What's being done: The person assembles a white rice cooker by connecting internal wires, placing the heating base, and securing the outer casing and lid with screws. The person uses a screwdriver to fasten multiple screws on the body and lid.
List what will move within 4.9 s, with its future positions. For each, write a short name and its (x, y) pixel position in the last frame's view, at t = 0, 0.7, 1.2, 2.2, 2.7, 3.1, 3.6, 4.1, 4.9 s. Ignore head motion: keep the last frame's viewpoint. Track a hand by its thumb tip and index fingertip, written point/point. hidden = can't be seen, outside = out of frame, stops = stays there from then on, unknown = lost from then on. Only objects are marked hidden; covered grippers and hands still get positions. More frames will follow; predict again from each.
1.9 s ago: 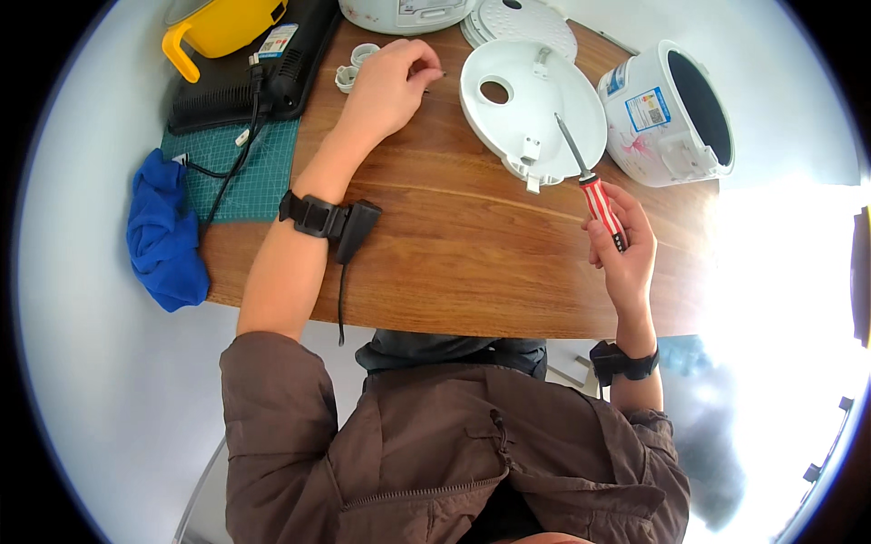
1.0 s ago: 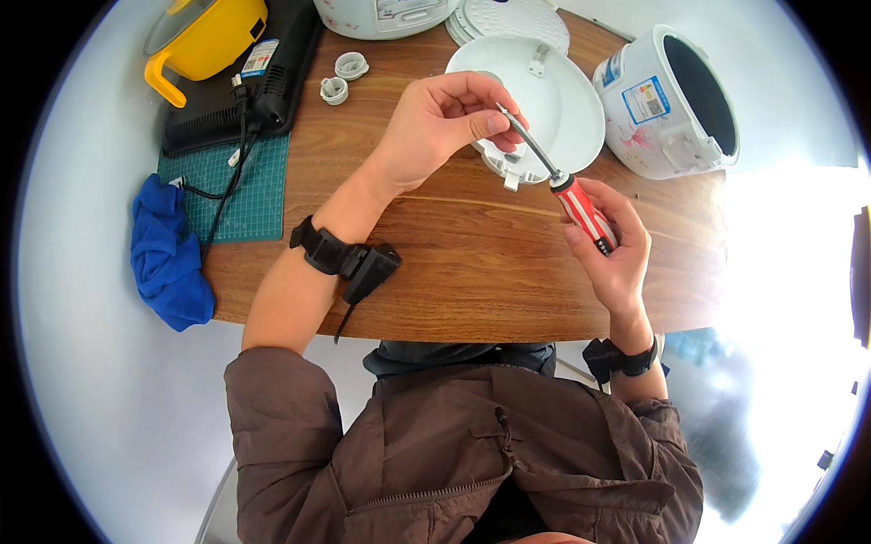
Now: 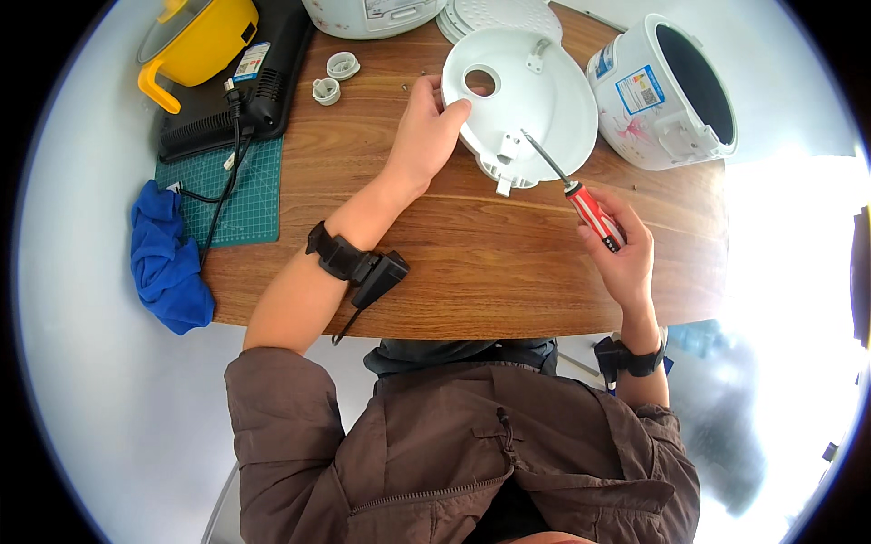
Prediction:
screwdriver with stars-and-stripes handle: (577, 193) (543, 194) (542, 195) (546, 197) (542, 201) (530, 215) (538, 218) (547, 215) (540, 221)
white rice cooker lid shell with round hole: (520, 105) (494, 94) (501, 99) (508, 99) (519, 99) (522, 105) (534, 111) stops
small metal screw: (523, 131) (471, 132) (475, 136) (470, 140) (459, 141) (460, 143) (467, 146) stops
left hand: (467, 97)/(457, 80) (446, 77)/(431, 44) (465, 87)/(449, 33) (477, 110)/(462, 45) (469, 114)/(446, 47) (468, 119)/(451, 49) (486, 134)/(472, 59) (478, 127)/(455, 55) (490, 143)/(468, 65)
right hand: (581, 230)/(590, 195) (558, 231)/(565, 191) (556, 234)/(563, 193) (577, 251)/(597, 214) (583, 242)/(596, 221) (582, 245)/(559, 244) (578, 230)/(548, 246) (568, 251)/(588, 229) (592, 226)/(551, 236)

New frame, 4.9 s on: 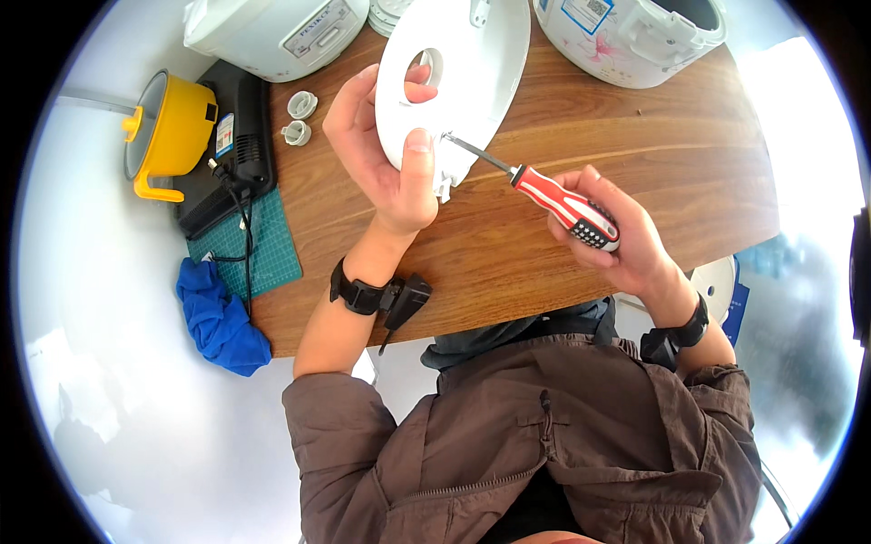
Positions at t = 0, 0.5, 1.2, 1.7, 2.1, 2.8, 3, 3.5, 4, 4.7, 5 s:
screwdriver with stars-and-stripes handle: (532, 184) (529, 174) (526, 187) (529, 194) (559, 185) (603, 108) (607, 102) (604, 102) (599, 99) (554, 54) (498, 71)
white rice cooker lid shell with round hole: (453, 84) (457, 82) (468, 79) (459, 81) (399, 96) (478, 106) stops
small metal screw: (446, 136) (443, 132) (445, 136) (446, 140) (415, 150) (482, 149) stops
left hand: (427, 131)/(368, 70) (419, 128)/(361, 69) (423, 139)/(377, 75) (436, 148)/(396, 79) (399, 111)/(366, 64) (432, 101)/(425, 85) (391, 79)/(379, 74) (365, 104)/(363, 100) (357, 84)/(360, 76) (315, 73)/(318, 69) (343, 69)/(352, 59)
right hand: (590, 171)/(551, 195) (578, 196)/(561, 196) (563, 204)/(532, 203) (553, 212)/(523, 215) (577, 218)/(565, 191) (589, 130)/(596, 108) (591, 120)/(599, 99) (589, 123)/(598, 100) (586, 122)/(593, 99) (559, 85)/(563, 48) (512, 95)/(510, 58)

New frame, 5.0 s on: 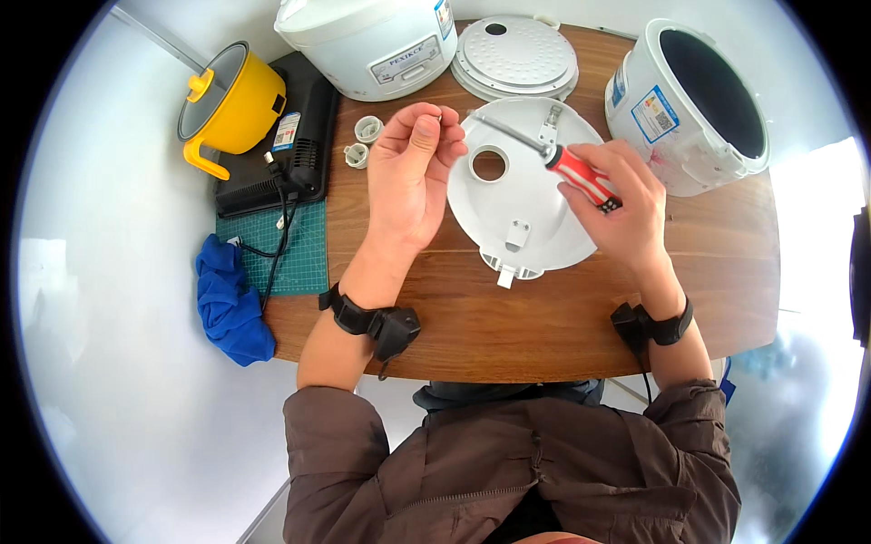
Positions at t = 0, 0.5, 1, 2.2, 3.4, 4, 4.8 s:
screwdriver with stars-and-stripes handle: (559, 160) (542, 173) (547, 178) (567, 153) (574, 140) (559, 118) (559, 112)
white rice cooker lid shell with round hole: (527, 184) (527, 184) (527, 184) (423, 91) (483, 113) (469, 103) (468, 101)
small metal screw: (525, 226) (525, 226) (525, 226) (450, 127) hidden hidden hidden
small metal screw: (441, 116) (451, 132) (454, 133) (508, 82) (502, 71) (475, 56) (474, 55)
left hand: (424, 119)/(434, 111) (432, 133)/(445, 123) (464, 145)/(469, 126) (377, 120)/(342, 86) (437, 150)/(402, 94) (419, 139)/(386, 86) (422, 141)/(384, 87)
right hand: (565, 185)/(573, 153) (559, 195)/(560, 165) (557, 204)/(560, 170) (564, 182)/(575, 152) (582, 172)/(602, 138) (595, 170)/(618, 139) (626, 153)/(607, 144)

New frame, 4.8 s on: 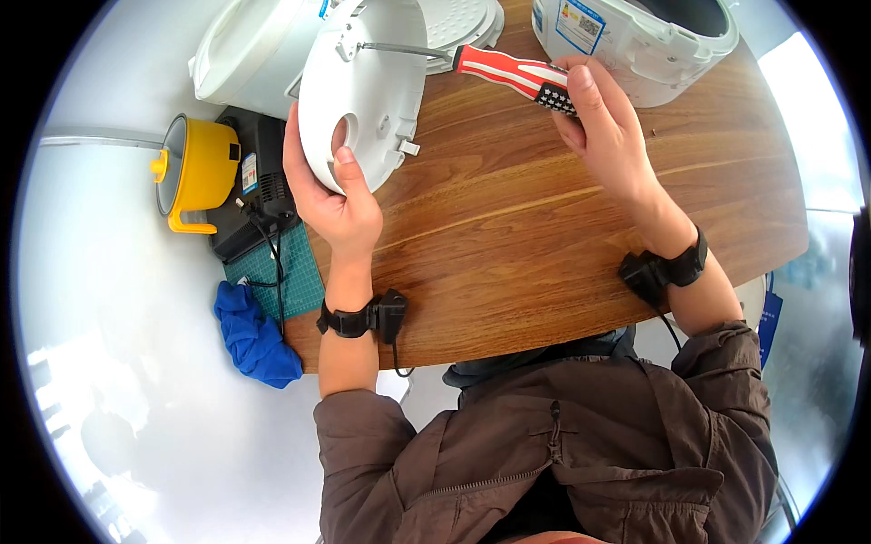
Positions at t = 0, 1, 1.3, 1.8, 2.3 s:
left hand: (343, 145)/(294, 110) (348, 147)/(299, 109) (346, 147)/(300, 109) (353, 149)/(306, 109) (387, 174)/(304, 108)
right hand: (560, 78)/(545, 75) (558, 96)/(550, 88) (548, 85)/(548, 64) (556, 91)/(560, 88) (538, 111)/(556, 62)

